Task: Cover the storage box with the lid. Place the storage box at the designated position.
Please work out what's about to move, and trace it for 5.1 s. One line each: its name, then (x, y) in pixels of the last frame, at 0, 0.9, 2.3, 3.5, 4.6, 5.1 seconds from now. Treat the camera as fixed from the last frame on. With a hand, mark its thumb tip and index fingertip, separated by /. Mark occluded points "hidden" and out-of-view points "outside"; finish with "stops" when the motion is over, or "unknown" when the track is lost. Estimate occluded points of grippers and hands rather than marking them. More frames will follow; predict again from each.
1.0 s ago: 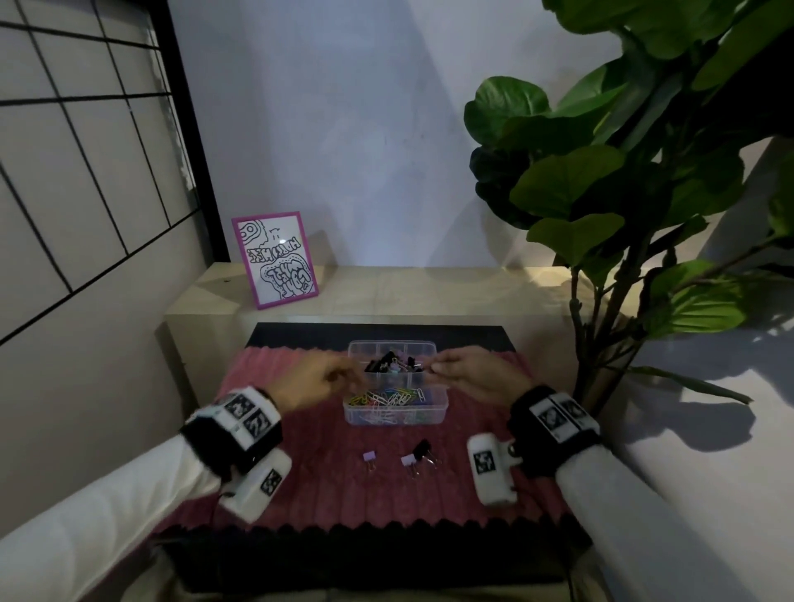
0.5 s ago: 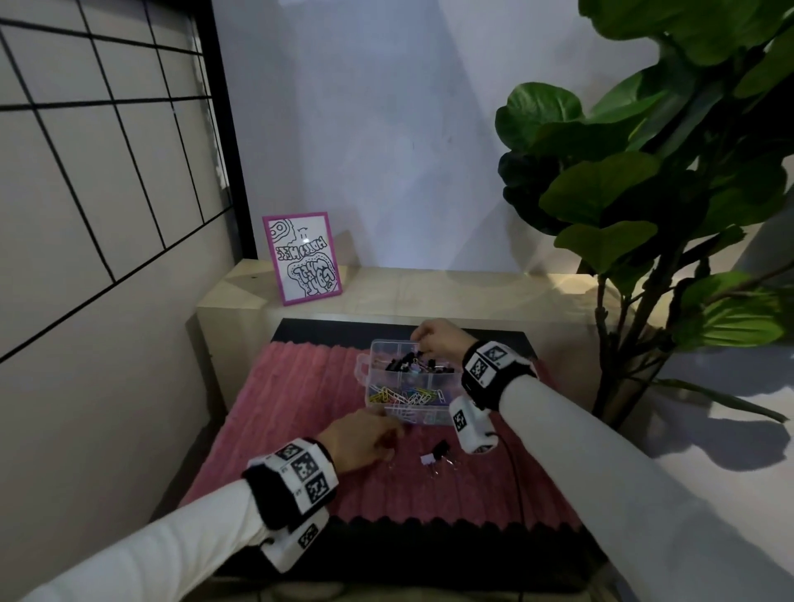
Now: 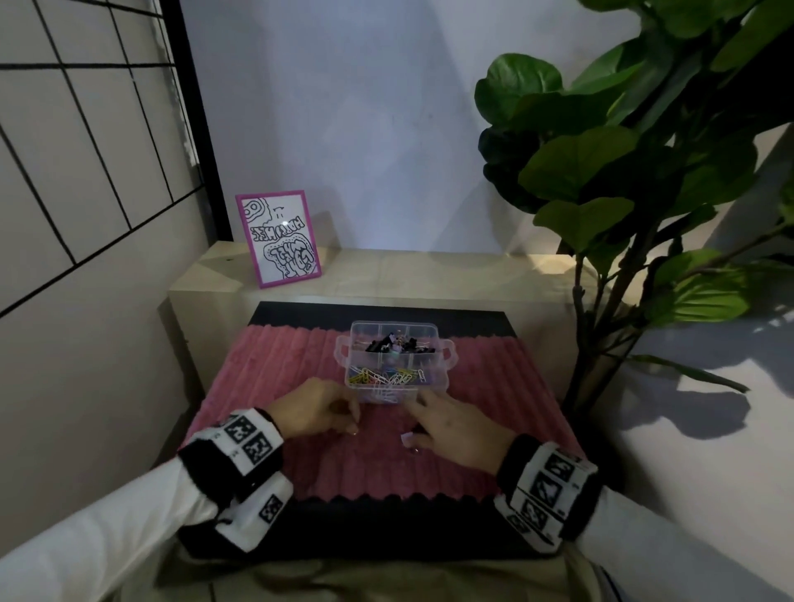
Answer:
clear plastic storage box: (395, 361) (395, 361) (395, 361) (305, 273) (384, 398) (384, 398)
small lilac binder clip: (352, 428) (358, 318) hidden hidden hidden hidden
black binder clip: (445, 422) (494, 410) hidden hidden hidden hidden
left hand: (356, 428)/(358, 425) (356, 316)/(359, 311) (273, 404)/(293, 393) (261, 285)/(264, 292) (315, 392)/(316, 390) (354, 422)/(378, 409)
right hand: (404, 439)/(404, 404) (497, 402)/(480, 398) (434, 326)/(421, 318) (323, 415)/(353, 374) (453, 411)/(439, 386) (388, 406)/(380, 414)

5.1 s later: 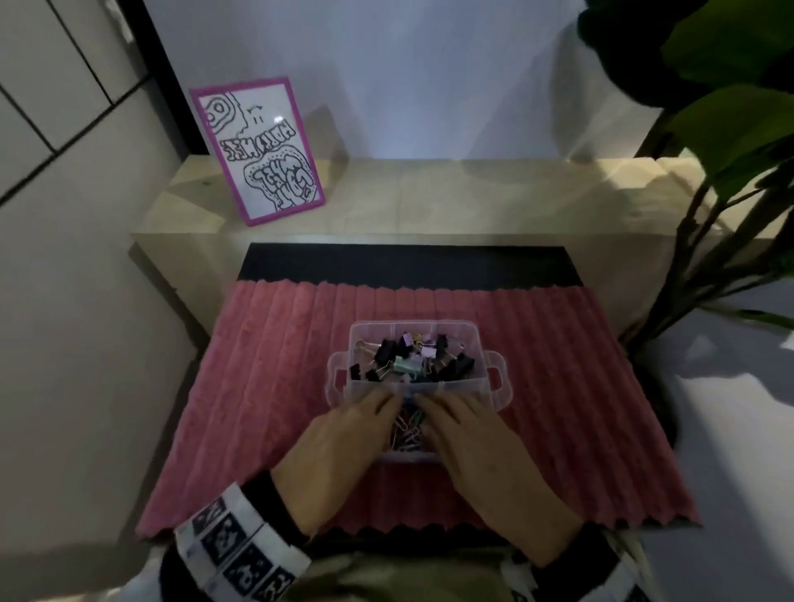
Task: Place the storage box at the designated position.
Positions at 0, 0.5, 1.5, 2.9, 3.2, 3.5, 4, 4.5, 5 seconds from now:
clear plastic storage box: (416, 387) (416, 387) (416, 387) (415, 391) (414, 387) (412, 385) (416, 385) (414, 382) (411, 357)
left hand: (380, 435)/(410, 410) (377, 431)/(412, 412) (367, 449)/(369, 404) (344, 359)/(343, 358) (344, 354)/(342, 354) (340, 355)/(340, 353) (340, 357)/(341, 354) (339, 361)/(342, 355) (340, 342)/(344, 339)
right hand: (424, 416)/(412, 410) (462, 410)/(431, 397) (458, 500)/(434, 459) (463, 414)/(439, 378) (426, 403)/(402, 367) (430, 418)/(387, 360) (381, 420)/(351, 354) (420, 389)/(392, 380) (469, 466)/(436, 439)

